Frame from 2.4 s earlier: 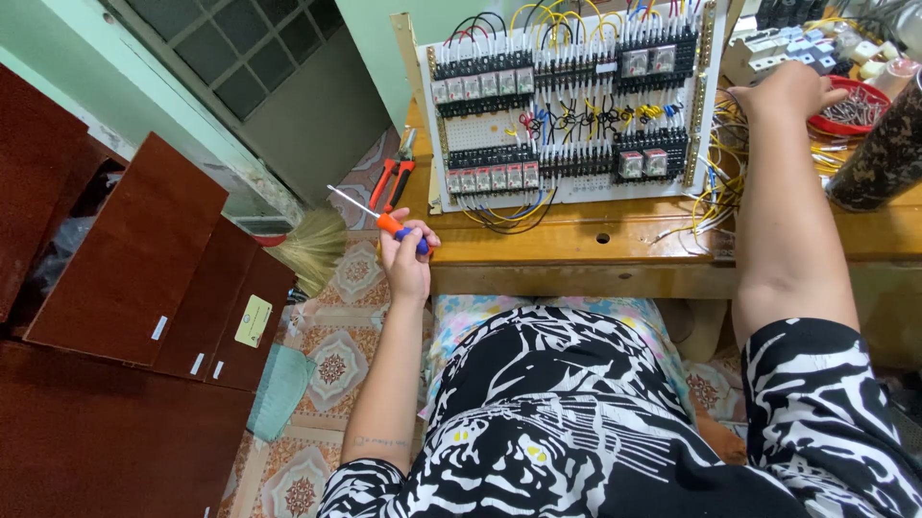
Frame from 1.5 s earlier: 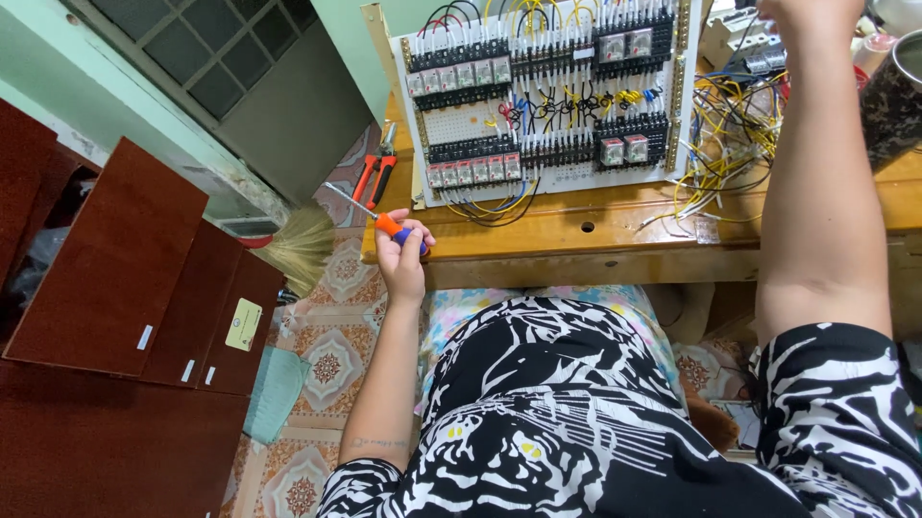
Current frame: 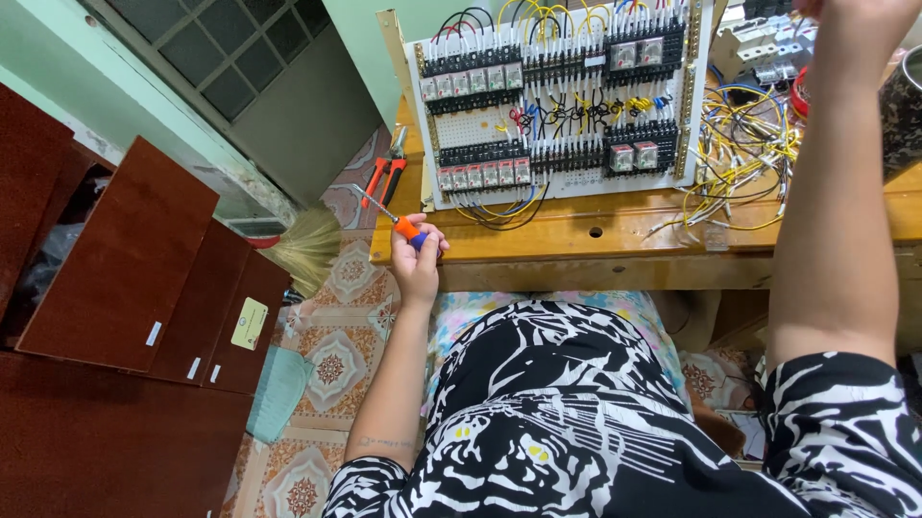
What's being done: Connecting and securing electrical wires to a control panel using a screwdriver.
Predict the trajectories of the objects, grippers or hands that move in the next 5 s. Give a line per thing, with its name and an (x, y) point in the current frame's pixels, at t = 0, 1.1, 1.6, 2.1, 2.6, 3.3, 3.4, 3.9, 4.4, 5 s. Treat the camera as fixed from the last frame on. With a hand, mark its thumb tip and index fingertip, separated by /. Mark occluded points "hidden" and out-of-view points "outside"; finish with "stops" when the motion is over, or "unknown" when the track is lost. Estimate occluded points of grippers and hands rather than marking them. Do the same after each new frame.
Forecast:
orange and blue screwdriver: (405, 227) (461, 214) (460, 214) (444, 233) (441, 223) (463, 208) (466, 206) (478, 208) stops
yellow wire with white ends: hidden (569, 210) (506, 212) (571, 212) stops
left hand: (434, 233)/(424, 218) (493, 214)/(489, 215) (491, 212)/(487, 216) (437, 252)/(435, 236) (436, 235)/(429, 229) (462, 221)/(461, 216) (466, 222)/(468, 215) (485, 214)/(469, 199) (470, 219)/(469, 186) (479, 210)/(474, 189)
right hand: outside (505, 226)/(505, 221) (495, 221)/(491, 211) (502, 204)/(500, 204) (502, 214)/(506, 215) (503, 215)/(506, 217) (503, 214)/(506, 216) (500, 215)/(504, 217) stops

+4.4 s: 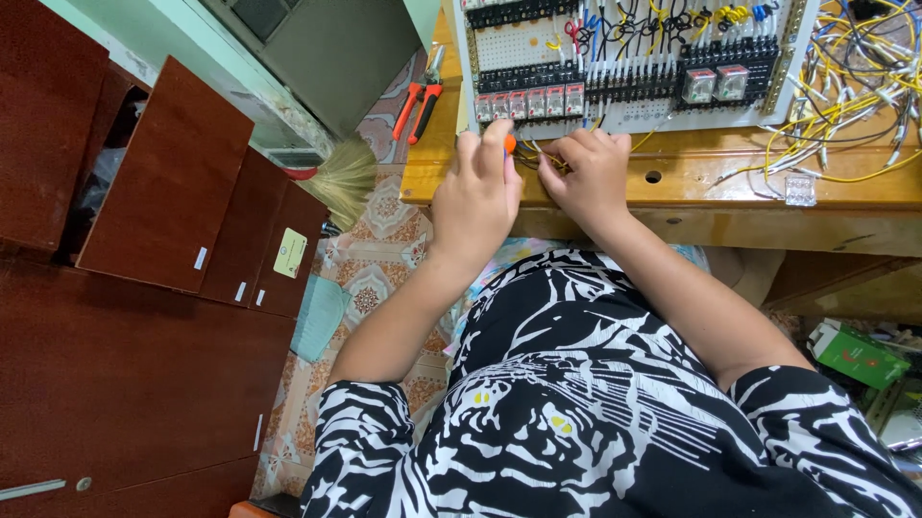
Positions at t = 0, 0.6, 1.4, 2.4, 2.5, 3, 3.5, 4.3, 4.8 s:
orange and blue screwdriver: (510, 144) (512, 140) (504, 140) (502, 137) (502, 136) (498, 139) (496, 146) (457, 199) (453, 202)
yellow wire with white ends: (631, 148) (627, 151) (623, 160) (611, 153) (610, 150) (621, 151) (610, 160) stops
left hand: (507, 159)/(507, 120) (517, 148)/(514, 123) (498, 159)/(505, 102) (513, 144)/(472, 97) (517, 147)/(467, 99) (499, 147)/(476, 102) (502, 161)/(489, 144) (432, 206)/(435, 196) (425, 209)/(430, 202)
right hand: (541, 155)/(548, 155) (541, 161)/(550, 160) (548, 150)/(547, 146) (544, 157)/(546, 151) (543, 156)/(546, 150) (540, 149)/(540, 137) (533, 147)/(535, 142) (527, 146)/(534, 147) (525, 143)/(530, 141)

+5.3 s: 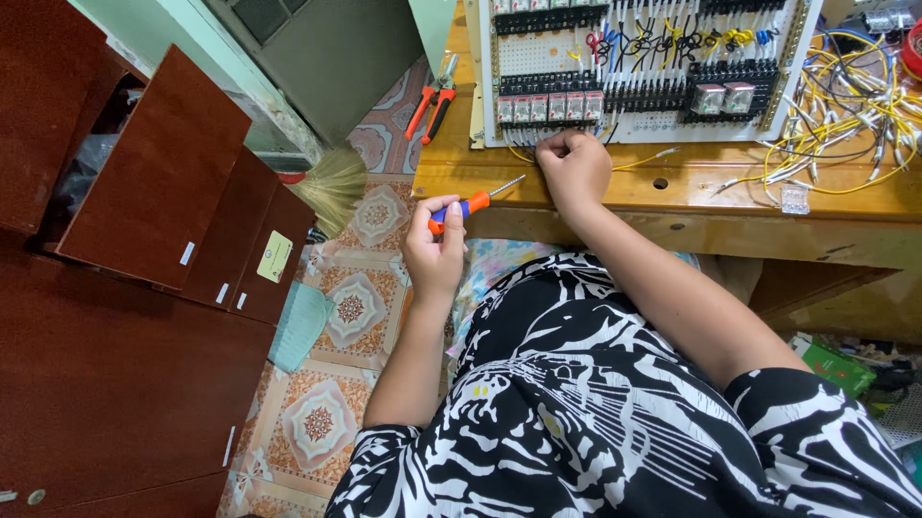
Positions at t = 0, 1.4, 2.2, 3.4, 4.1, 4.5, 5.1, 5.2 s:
orange and blue screwdriver: (477, 201) (480, 208) (474, 208) (475, 205) (521, 151) (528, 147) (541, 141) (543, 140)
left hand: (451, 206)/(454, 201) (453, 211)/(457, 204) (448, 214)/(451, 206) (449, 214)/(454, 207) (526, 163)/(512, 151) (537, 162)/(522, 150) (545, 153)/(540, 133) (538, 158)/(543, 132)

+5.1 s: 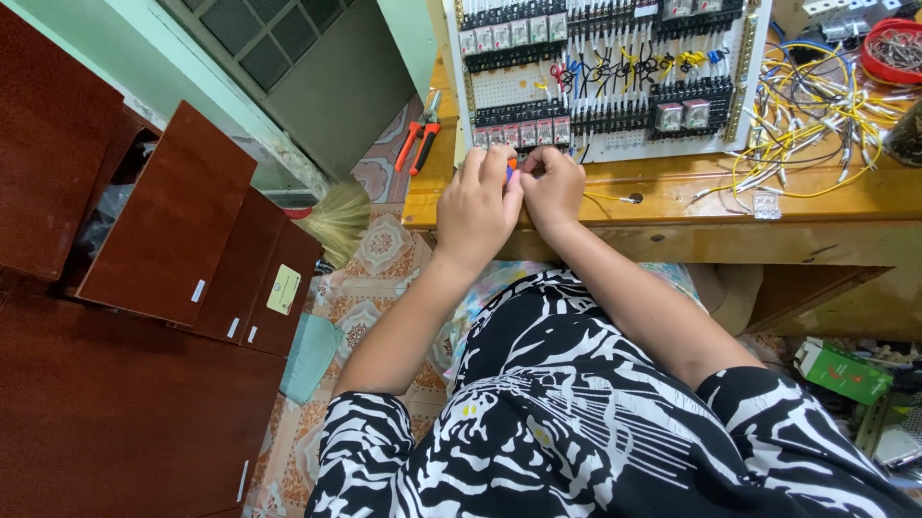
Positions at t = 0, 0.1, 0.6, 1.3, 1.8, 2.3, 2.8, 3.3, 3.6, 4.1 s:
orange and blue screwdriver: (511, 164) (513, 163) (507, 159) (511, 162) (511, 168) (502, 172) (504, 166) (540, 189) (566, 206) (583, 193)
yellow wire with white ends: (588, 194) (588, 193) (587, 193) (586, 194) (586, 193) (586, 191) (556, 177) (579, 174) (579, 163) (575, 173)
left hand: (516, 175)/(510, 157) (511, 180)/(512, 156) (506, 174)/(510, 148) (499, 172)/(519, 151) (510, 172)/(519, 158) (511, 172)/(510, 163) (511, 184)/(510, 175) (541, 210)/(534, 201) (563, 229)/(566, 218) (577, 227)/(586, 223)
right hand: (524, 170)/(528, 170) (523, 168)/(528, 170) (522, 171)/(527, 170) (520, 168)/(528, 171) (518, 170)/(528, 172) (514, 172)/(524, 171) (563, 193)/(561, 172) (609, 170)/(618, 164) (618, 142)/(628, 141) (613, 146)/(617, 140)

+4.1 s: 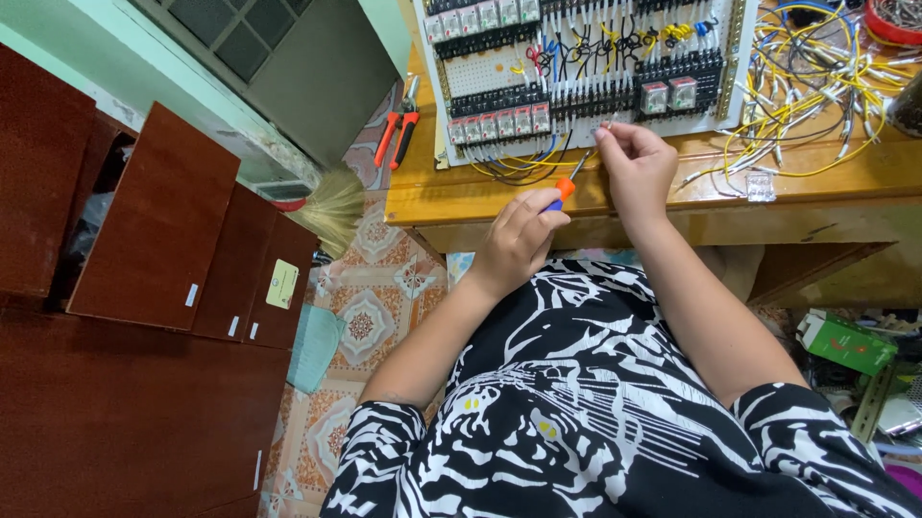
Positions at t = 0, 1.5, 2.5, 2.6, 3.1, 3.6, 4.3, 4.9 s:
orange and blue screwdriver: (565, 187) (578, 127) (585, 123) (586, 131) (583, 125) (586, 124) hidden hidden
left hand: (560, 222)/(569, 219) (578, 150)/(583, 144) (585, 149)/(595, 131) (591, 153)/(591, 139) (595, 154)/(617, 105) (600, 151)/(639, 99) (576, 151)/(574, 138) (579, 149)/(578, 130)
right hand: (597, 132)/(601, 125) (588, 136)/(579, 143) stops

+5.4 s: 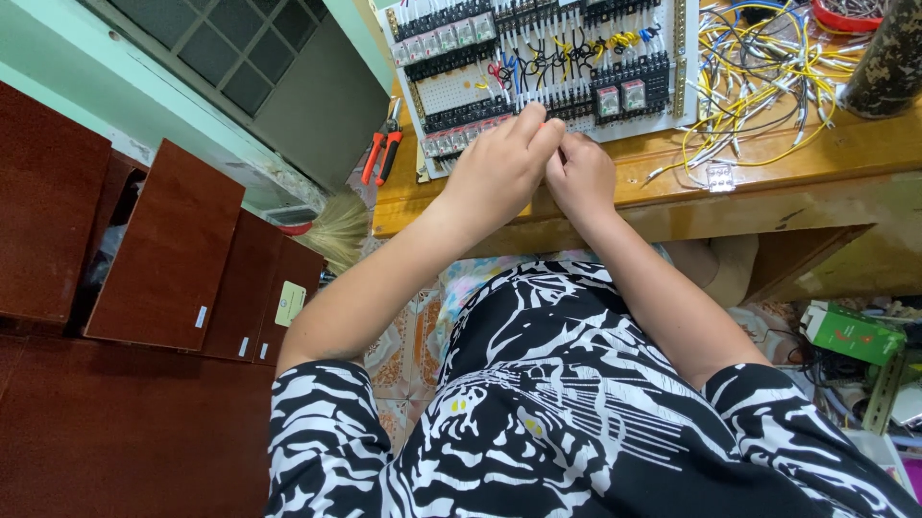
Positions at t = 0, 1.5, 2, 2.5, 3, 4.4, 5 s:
left hand: (545, 151)/(554, 136) (555, 131)/(553, 76) (545, 135)/(554, 61) (557, 130)/(546, 66) (550, 127)/(542, 82) (561, 127)/(557, 77) (537, 140)/(561, 90)

